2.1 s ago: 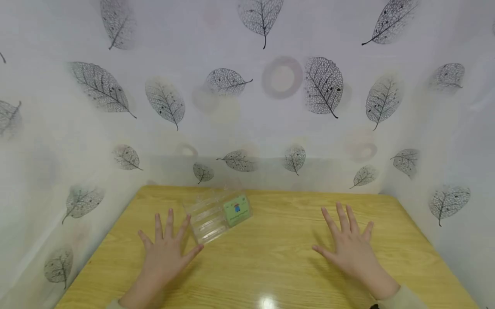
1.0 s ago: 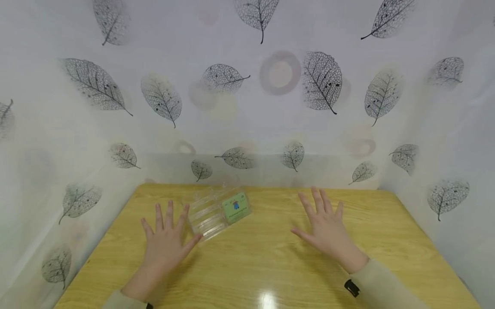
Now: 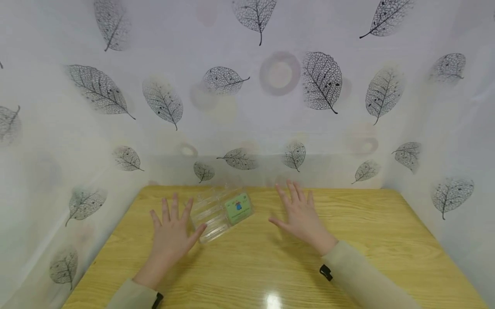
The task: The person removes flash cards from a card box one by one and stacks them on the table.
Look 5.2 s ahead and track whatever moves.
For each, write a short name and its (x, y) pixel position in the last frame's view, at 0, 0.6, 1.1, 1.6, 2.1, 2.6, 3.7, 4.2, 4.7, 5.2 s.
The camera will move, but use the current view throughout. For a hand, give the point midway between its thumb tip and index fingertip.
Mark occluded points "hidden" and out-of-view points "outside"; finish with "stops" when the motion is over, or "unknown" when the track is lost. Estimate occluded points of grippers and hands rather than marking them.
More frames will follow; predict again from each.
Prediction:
clear plastic card box: (220, 214) (220, 214) (220, 214) (220, 214) (222, 214) (226, 216) (235, 217) (240, 217) (244, 218) (249, 217)
green Thanksgiving Day flash card: (238, 208) (238, 208) (238, 208) (238, 208) (240, 209) (243, 212) (255, 217) (259, 218) (263, 221) (267, 224)
left hand: (198, 212) (199, 208) (202, 206) (204, 205) (205, 211) (208, 213) (224, 209) unknown
right hand: (273, 201) (259, 199) (250, 199) (245, 199) (242, 199) unknown

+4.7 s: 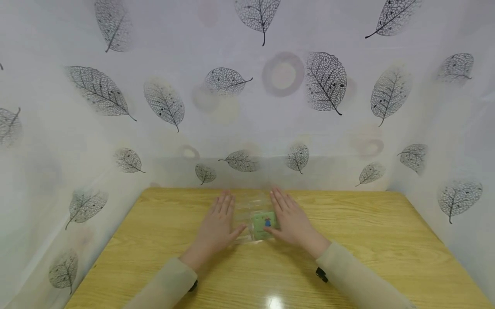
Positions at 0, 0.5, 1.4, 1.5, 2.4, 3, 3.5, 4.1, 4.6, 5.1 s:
clear plastic card box: (247, 221) (252, 220) (260, 222) (261, 223) (264, 225) stops
green Thanksgiving Day flash card: (266, 224) (270, 227) (276, 233) (278, 234) (281, 236) stops
right hand: (266, 211) (272, 215) (281, 222) (282, 223) unknown

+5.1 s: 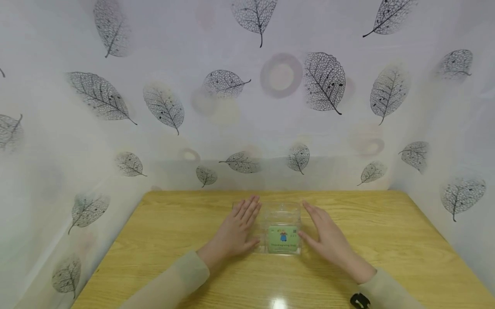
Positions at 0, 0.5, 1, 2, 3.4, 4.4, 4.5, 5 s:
right hand: (301, 217) (303, 221) (301, 225) (297, 228) (298, 229) (300, 223) stops

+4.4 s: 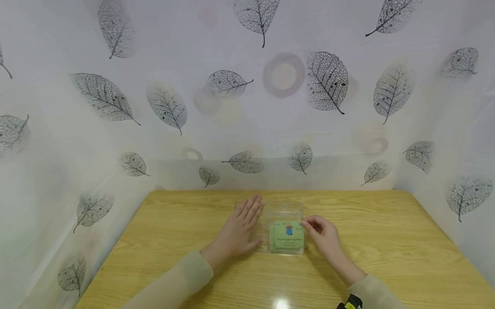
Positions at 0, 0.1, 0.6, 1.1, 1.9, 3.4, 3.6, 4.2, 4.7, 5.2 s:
green Thanksgiving Day flash card: (288, 234) (289, 233) (290, 232) (294, 229) (301, 225) (323, 226) (325, 227) (328, 229) (331, 232) (329, 233)
right hand: (303, 224) (303, 223) (303, 220) (306, 217) (314, 212) (336, 212) (338, 213) (342, 216) (342, 220) (343, 223)

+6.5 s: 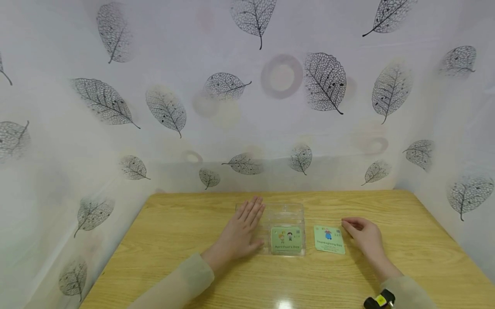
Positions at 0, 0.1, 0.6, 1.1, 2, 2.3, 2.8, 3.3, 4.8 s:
right hand: (344, 222) (343, 222) (338, 221) (329, 219) (317, 222) (314, 223) (309, 226) (306, 228) (300, 231)

